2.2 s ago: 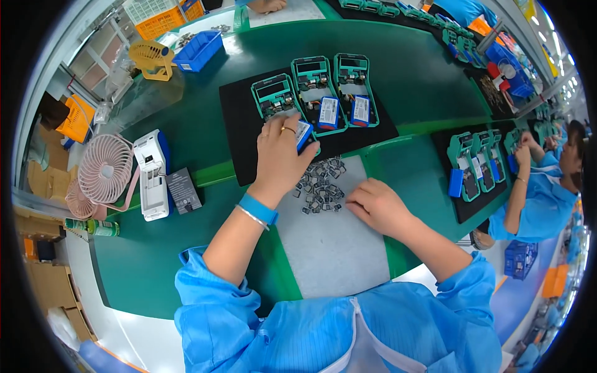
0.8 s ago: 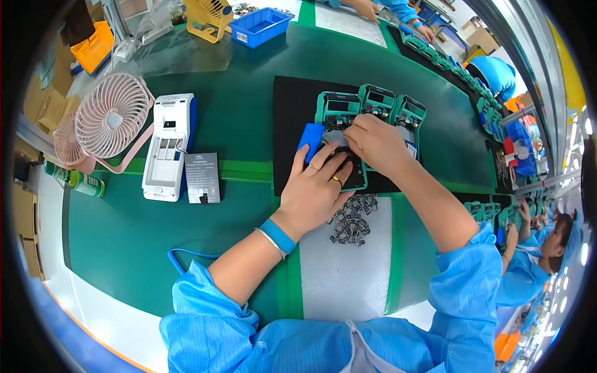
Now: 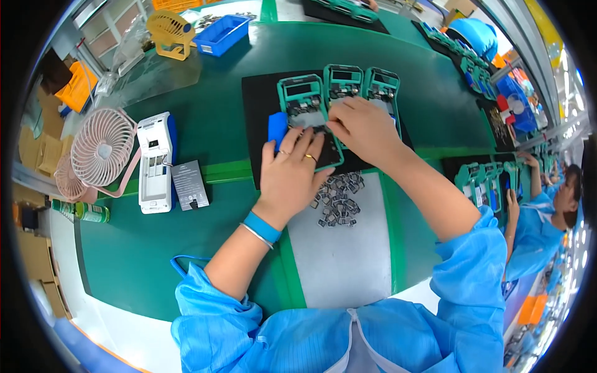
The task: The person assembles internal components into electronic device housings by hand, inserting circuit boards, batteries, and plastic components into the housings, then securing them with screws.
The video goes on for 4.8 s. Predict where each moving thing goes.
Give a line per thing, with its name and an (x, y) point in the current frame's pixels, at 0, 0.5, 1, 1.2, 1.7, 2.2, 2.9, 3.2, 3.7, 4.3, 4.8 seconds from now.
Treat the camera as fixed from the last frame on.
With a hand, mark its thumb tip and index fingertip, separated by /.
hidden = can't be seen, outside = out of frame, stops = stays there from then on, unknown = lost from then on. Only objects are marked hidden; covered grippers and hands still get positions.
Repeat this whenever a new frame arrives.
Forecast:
blue battery pack: (277, 131) (261, 129) stops
blue battery pack: (355, 127) (355, 127) (346, 108) (330, 128) (318, 116) (320, 116) (317, 113) (317, 112) (318, 119) (319, 129) (319, 129)
blue battery pack: (389, 128) (389, 128) (389, 128) (389, 128) (389, 128) (389, 128) (389, 128) (389, 128) (389, 128) (392, 133) (374, 125)
small gray metal component: hidden (360, 185) (366, 188) (364, 168) (356, 113) (344, 104) hidden hidden hidden hidden hidden
small gray metal component: hidden hidden hidden hidden hidden hidden hidden (356, 208) (366, 208) (379, 152) (386, 110)
left hand: (326, 169)/(319, 136) (340, 155)/(344, 122) (346, 112)/(353, 101) (333, 120)/(338, 106) (346, 154)/(350, 127) (351, 155)/(352, 127) (346, 151)/(349, 125) (346, 149)/(349, 123) (343, 151)/(346, 124) (387, 150)/(396, 128) (380, 144)/(382, 123)
right hand: (335, 126)/(339, 122) (363, 190)/(366, 187) (374, 192)/(380, 193) (372, 195)/(371, 192) (361, 117)/(363, 116) (354, 112)/(354, 108) (358, 165)/(362, 161) (361, 215)/(361, 207) (372, 217)/(379, 214) (374, 219)/(375, 215) (389, 115)/(392, 113)

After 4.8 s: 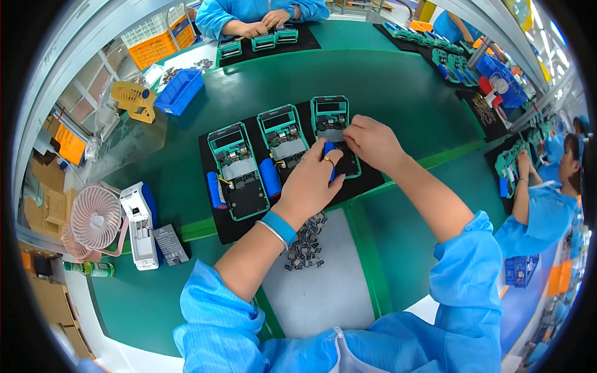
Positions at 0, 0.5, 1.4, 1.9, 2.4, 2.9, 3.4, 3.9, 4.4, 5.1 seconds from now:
black foam mat: (291, 168) (291, 168) (291, 168) (291, 168) (291, 168) (287, 169) (280, 161) (323, 176) (338, 195) (297, 176)
teal device housing: (238, 171) (238, 171) (238, 171) (238, 171) (238, 171) (240, 173) (234, 172) (271, 149) (310, 179) (258, 175)
teal device housing: (287, 147) (287, 147) (287, 147) (287, 147) (287, 147) (291, 150) (282, 148) (328, 158) (354, 171) (314, 161)
teal device housing: (335, 135) (335, 135) (335, 135) (335, 135) (335, 135) (338, 134) (326, 130) (385, 167) (399, 161) (374, 150)
blue battery pack: (216, 190) (216, 190) (216, 190) (216, 190) (216, 190) (217, 193) (211, 190) (238, 155) (281, 194) (224, 192)
blue battery pack: (271, 177) (271, 177) (271, 177) (271, 177) (271, 177) (272, 180) (263, 175) (300, 171) (340, 197) (284, 185)
blue battery pack: (329, 159) (329, 154) (333, 150) (333, 151) (330, 147) (320, 156) (309, 152) (362, 177) (389, 186) (351, 172)
left hand: (340, 176)/(337, 154) (341, 178)/(339, 156) (344, 179)/(342, 156) (344, 178)/(341, 156) (337, 160)/(320, 133) outside unknown
right hand: (348, 141)/(350, 138) (347, 141)/(347, 138) (349, 139)/(348, 136) (349, 130)/(345, 121) (363, 128)/(362, 116) (370, 145)/(370, 145) (356, 140)/(359, 150) (408, 197)/(409, 202) (427, 179)/(431, 189) (240, 140)/(244, 131)

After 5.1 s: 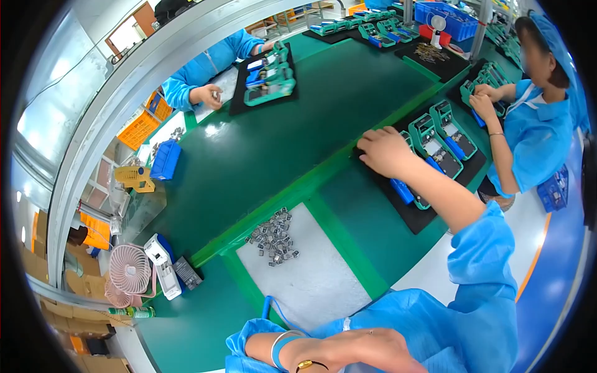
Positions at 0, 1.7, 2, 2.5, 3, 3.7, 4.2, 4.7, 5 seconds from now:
black foam mat: hidden (279, 159) (285, 195) stops
teal device housing: hidden (235, 144) (235, 190) (223, 196) stops
teal device housing: hidden (266, 129) (267, 167) stops
teal device housing: hidden (301, 108) (306, 139) (309, 134) stops
blue battery pack: hidden (247, 150) (255, 195) (260, 192) (228, 209) stops
blue battery pack: hidden (275, 139) (283, 180) stops
blue battery pack: hidden (284, 131) (285, 174) stops
small gray metal component: hidden hidden hidden (317, 245) (290, 217) (253, 176) (251, 172) hidden hidden
left hand: outside (224, 198)/(226, 201) (238, 264)/(236, 256) (278, 197)/(257, 175) (239, 201)/(223, 190) (275, 209)/(260, 193) stops
right hand: (366, 154)/(365, 147) (328, 147)/(331, 128) (353, 198)/(347, 183) (325, 251)/(323, 246) (343, 253)/(338, 250) (259, 177)/(258, 175) (263, 171)/(259, 171) (263, 172)/(260, 171) (258, 167)/(254, 165)

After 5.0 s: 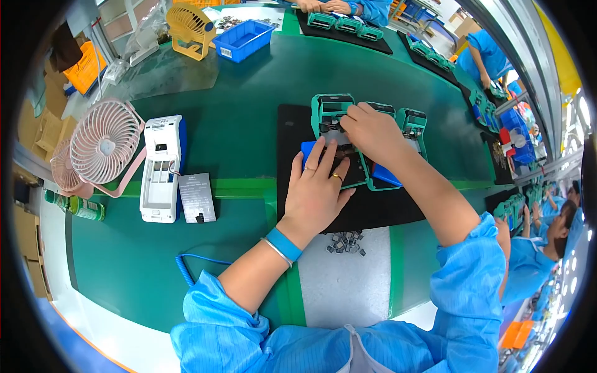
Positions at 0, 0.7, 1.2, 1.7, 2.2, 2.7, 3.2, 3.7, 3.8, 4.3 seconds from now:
blue battery pack: (309, 153) (301, 157) (295, 161) stops
blue battery pack: (386, 175) (386, 175) (390, 170) (360, 152) (345, 145) stops
small gray metal component: hidden (360, 249) (368, 215) (374, 181) (378, 149) (373, 140) hidden hidden hidden hidden
left hand: (348, 188)/(345, 161) (318, 192)/(326, 163) (391, 184)/(397, 159) (376, 153)/(371, 132) (372, 195)/(378, 164) stops
right hand: (352, 133)/(350, 129) (366, 254)/(366, 245) (375, 256)/(375, 252) (375, 262)/(376, 257) (383, 156)/(384, 151) (382, 150)/(382, 147) (380, 146)/(380, 141) (383, 159)/(386, 155) (380, 190)/(384, 186) (358, 252)/(352, 245)

